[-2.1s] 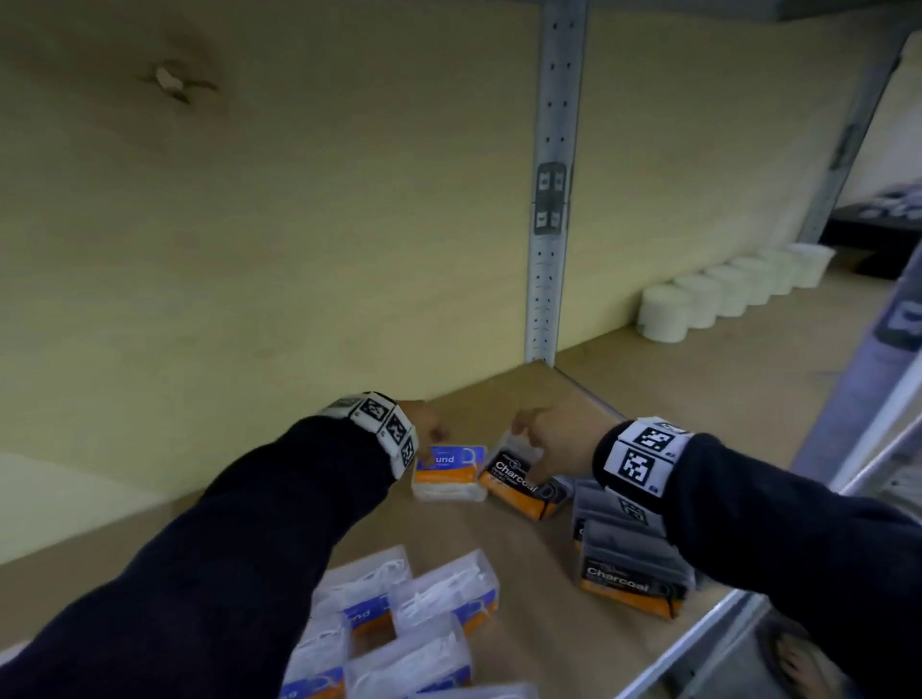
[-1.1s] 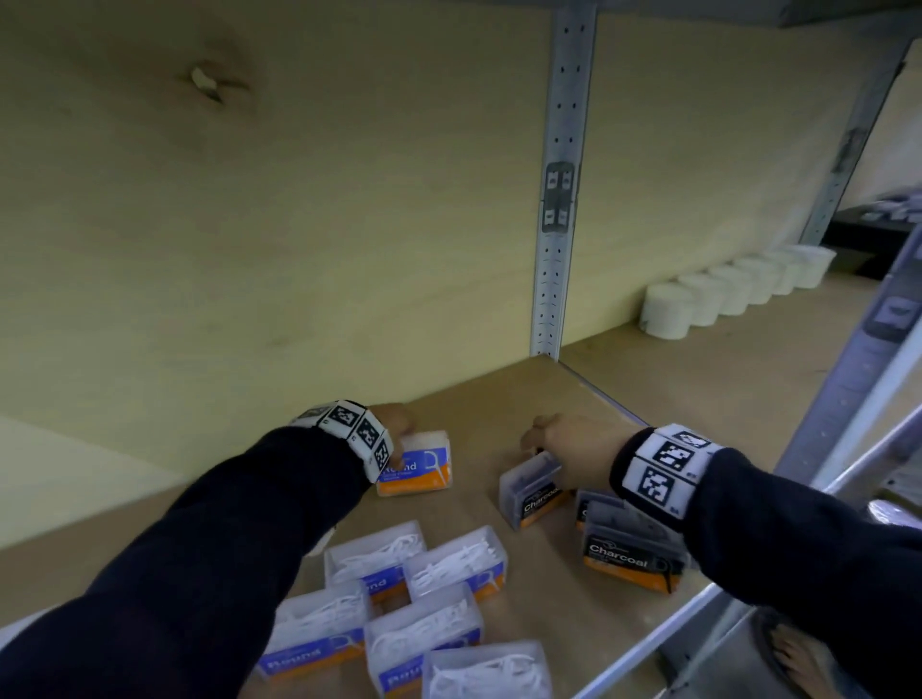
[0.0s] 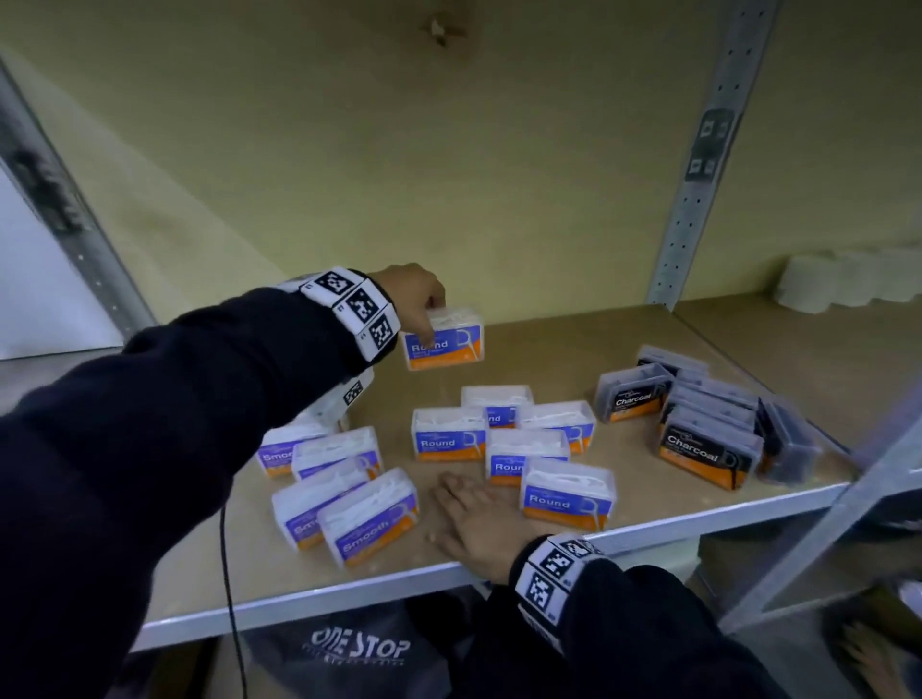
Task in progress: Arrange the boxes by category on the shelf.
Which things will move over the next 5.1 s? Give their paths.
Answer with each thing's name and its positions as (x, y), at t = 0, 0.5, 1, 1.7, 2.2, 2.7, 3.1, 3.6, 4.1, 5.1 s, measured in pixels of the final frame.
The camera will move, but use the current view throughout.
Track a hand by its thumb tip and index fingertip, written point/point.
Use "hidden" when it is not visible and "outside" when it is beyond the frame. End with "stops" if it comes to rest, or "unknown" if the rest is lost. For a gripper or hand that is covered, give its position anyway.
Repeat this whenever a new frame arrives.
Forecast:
blue Round floss box: (442, 340) (452, 365) (460, 386) stops
purple Smooth floss box: hidden hidden hidden (300, 389) (300, 389) (309, 382) (341, 382) (369, 397) (334, 366) (348, 399)
purple Smooth floss box: hidden hidden hidden (305, 409) (305, 409) (305, 409) (309, 409) (272, 413) (270, 412) (278, 405)
right hand: (422, 527)/(431, 479) (437, 530)/(428, 478) (430, 528)/(430, 477) (428, 497)/(414, 474) (345, 380)/(341, 366) (326, 381)/(326, 380) (367, 386)/(357, 363) (347, 398)/(345, 376) (366, 375)/(368, 352) (363, 399)/(347, 382)

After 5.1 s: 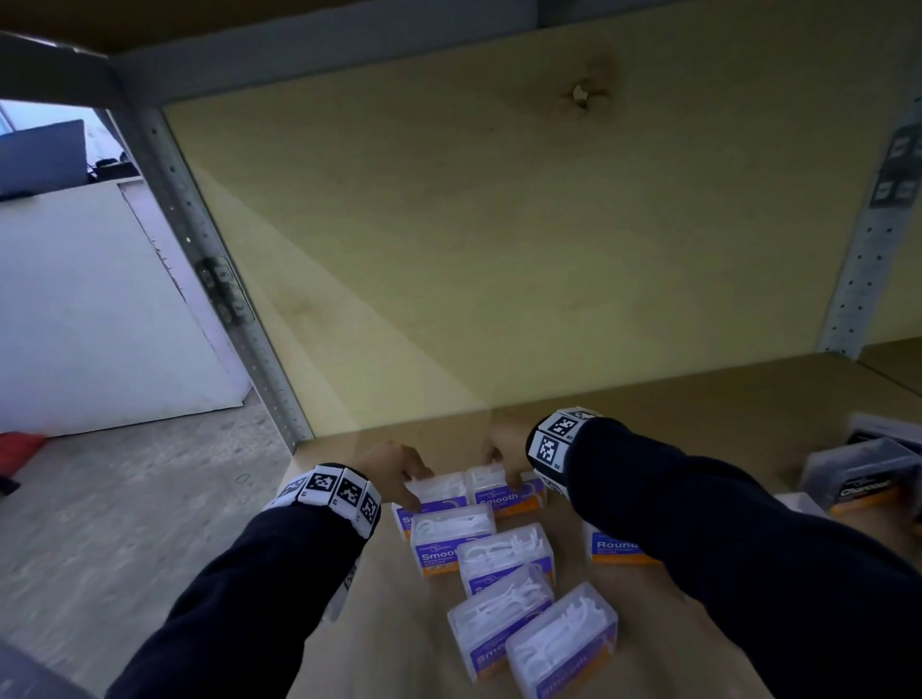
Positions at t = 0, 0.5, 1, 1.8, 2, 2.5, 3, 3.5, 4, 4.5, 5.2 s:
purple Smooth floss box: (452, 538) (453, 539) (432, 541) (439, 536) stops
purple Smooth floss box: (506, 556) (506, 559) (511, 554) (521, 521) (520, 520) (519, 526) (520, 528) (514, 535) stops
purple Smooth floss box: (497, 618) (497, 618) (497, 618) (497, 618) (497, 618) (497, 618) (497, 618) (497, 618) (490, 627) (449, 574) (442, 569)
purple Smooth floss box: (562, 641) (562, 641) (562, 641) (562, 641) (562, 641) (562, 641) (562, 641) (562, 647) (559, 653) (518, 549) (517, 549)
left hand: (418, 502)/(430, 469) (450, 540)/(465, 503) (423, 537)/(437, 497) (429, 532)/(443, 495) (430, 538)/(441, 477) (429, 546)/(436, 472) (429, 549)/(436, 478) (492, 569)/(502, 539) (492, 654)/(480, 603) (441, 576)/(454, 526) (438, 560)/(450, 513)
right hand: (514, 485)/(491, 461) (523, 534)/(492, 516) (533, 548)/(523, 525) (535, 513)/(531, 499) (526, 513)/(514, 482) (523, 528)/(505, 480) (524, 523)/(504, 476) (574, 609)/(527, 580) (583, 625)/(532, 593) (550, 530)/(522, 510) (543, 536)/(512, 503)

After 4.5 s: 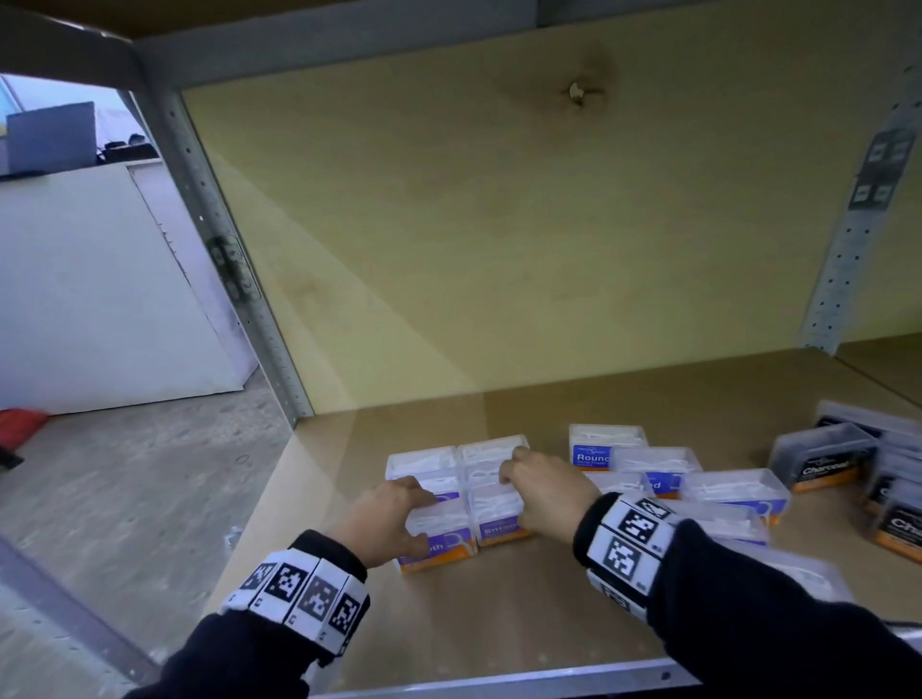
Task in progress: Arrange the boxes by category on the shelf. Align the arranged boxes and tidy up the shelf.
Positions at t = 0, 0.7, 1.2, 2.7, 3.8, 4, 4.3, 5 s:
purple Smooth floss box: (488, 474) (488, 474) (485, 478) (504, 481) stops
purple Smooth floss box: (436, 535) (431, 530) (438, 525) (434, 525) (416, 522) stops
purple Smooth floss box: (501, 515) (501, 516) (498, 517) (504, 517) (532, 518) stops
left hand: (429, 534)/(443, 492) (427, 520)/(440, 480) (433, 548)/(431, 444) (458, 533)/(439, 437) (633, 635)/(614, 628) (629, 632)/(611, 616) (631, 637)/(612, 622) (638, 535)/(642, 507)
right hand: (531, 496)/(506, 479) (525, 502)/(498, 473) (513, 483)/(495, 433) (508, 507)/(499, 437) (861, 613)/(785, 542) (850, 604)/(785, 537) (841, 602)/(786, 539) (811, 514)/(771, 475)

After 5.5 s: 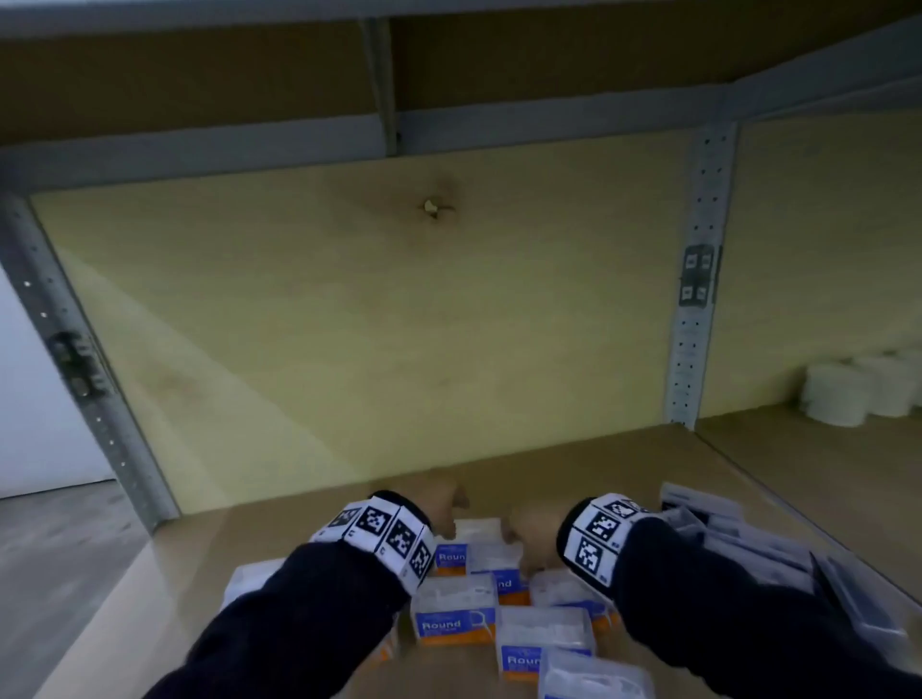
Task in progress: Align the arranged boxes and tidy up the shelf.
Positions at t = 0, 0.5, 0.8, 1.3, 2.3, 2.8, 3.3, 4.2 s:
blue Round floss box: (497, 568) (559, 539) (546, 537) (531, 542) (518, 530) (522, 533) (525, 535) (532, 535)
blue Round floss box: (454, 610) (454, 610) (454, 610) (454, 610) (482, 585) (481, 584) (480, 584) (473, 590)
blue Round floss box: (573, 594) (573, 594) (573, 594) (573, 594) (553, 568) (553, 569) (552, 571) (542, 575)
left hand: (449, 526)/(462, 499) (446, 547)/(445, 533) (445, 557)/(443, 535) (460, 559)/(468, 525) (470, 591)/(481, 530) unknown
right hand: (519, 574)/(514, 537) (568, 531)/(562, 506) (562, 537)/(557, 514) (557, 535)/(536, 508) (572, 563)/(543, 520) unknown

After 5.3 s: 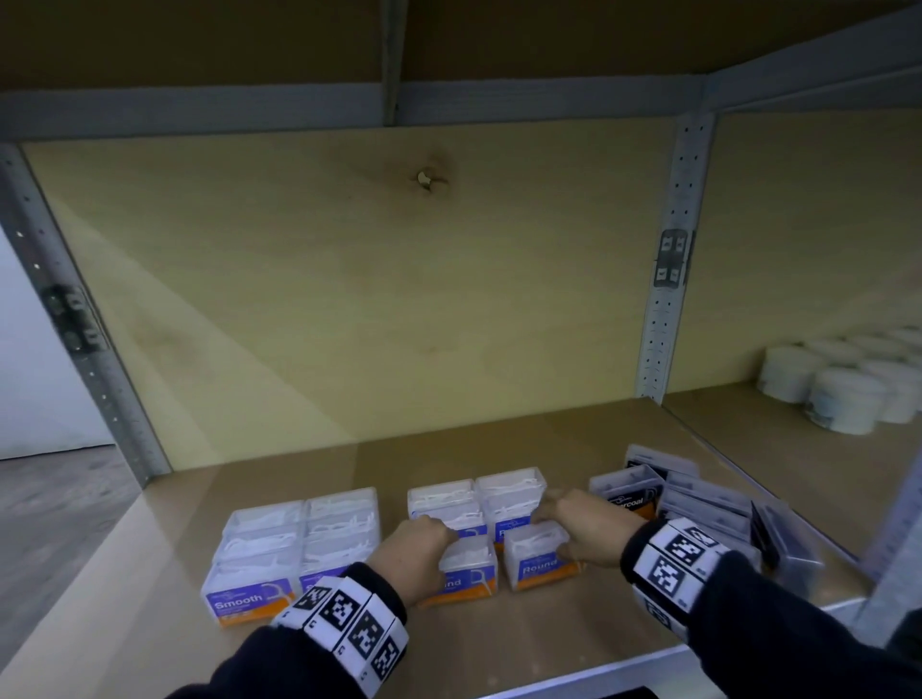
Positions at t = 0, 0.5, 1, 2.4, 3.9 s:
blue Round floss box: (464, 569) (460, 559) (467, 558) (448, 552) (448, 552)
blue Round floss box: (542, 555) (528, 547) (523, 549) (524, 535) (524, 535)
left hand: (439, 560)/(452, 540) (441, 555)/(456, 525) (465, 571)/(457, 475) (527, 571)/(549, 523) (671, 628)/(642, 559)
right hand: (560, 541)/(526, 516) (538, 538)/(510, 506) (538, 563)/(508, 462) (577, 585)/(562, 527) (734, 637)/(740, 577)

